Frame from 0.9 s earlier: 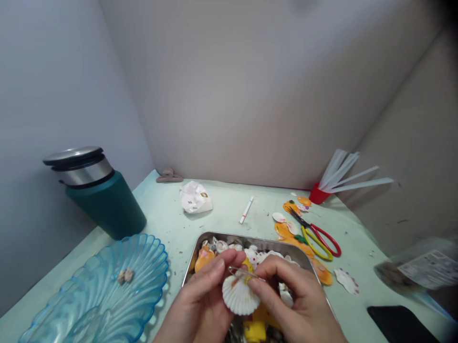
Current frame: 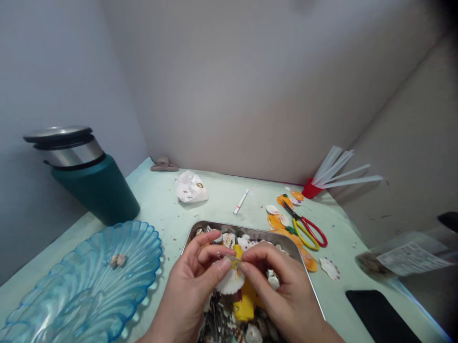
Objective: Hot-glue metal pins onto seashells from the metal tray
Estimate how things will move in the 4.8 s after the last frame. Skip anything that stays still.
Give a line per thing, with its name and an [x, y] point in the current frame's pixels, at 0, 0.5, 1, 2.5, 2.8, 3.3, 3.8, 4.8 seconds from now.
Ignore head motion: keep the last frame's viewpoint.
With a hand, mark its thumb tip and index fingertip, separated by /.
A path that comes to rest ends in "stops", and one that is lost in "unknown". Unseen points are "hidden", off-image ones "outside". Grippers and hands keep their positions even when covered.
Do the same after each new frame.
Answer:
white and purple scallop shell with metal pin: [230, 277] [228, 281] [228, 272] [228, 281] [229, 284] [234, 273] [227, 278] [230, 266]
left hand: [231, 256]/[218, 235] [229, 258]/[218, 245] [230, 256]/[218, 238] [229, 253]/[218, 240] [229, 257]/[217, 245] [229, 257]/[220, 244] [233, 262]/[219, 240] [220, 247]/[238, 244]
right hand: [247, 264]/[245, 271] [245, 268]/[243, 277] [247, 264]/[243, 261] [247, 268]/[244, 272] [244, 267]/[244, 276] [249, 264]/[247, 261] [243, 289]/[231, 273] [249, 263]/[249, 279]

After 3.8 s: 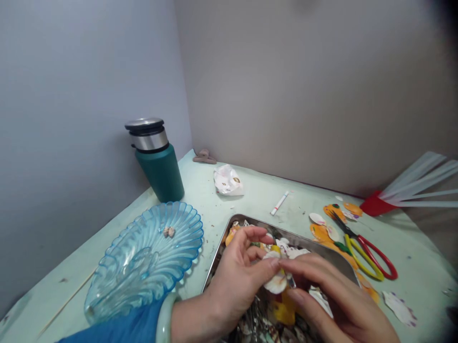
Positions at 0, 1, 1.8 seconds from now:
white and purple scallop shell with metal pin: [275, 273] [278, 263] [281, 260]
left hand: [283, 260]/[265, 235] [269, 242]/[285, 243] [271, 245]/[278, 237]
right hand: [293, 289]/[282, 270] [302, 266]/[300, 281] [304, 269]/[299, 259]

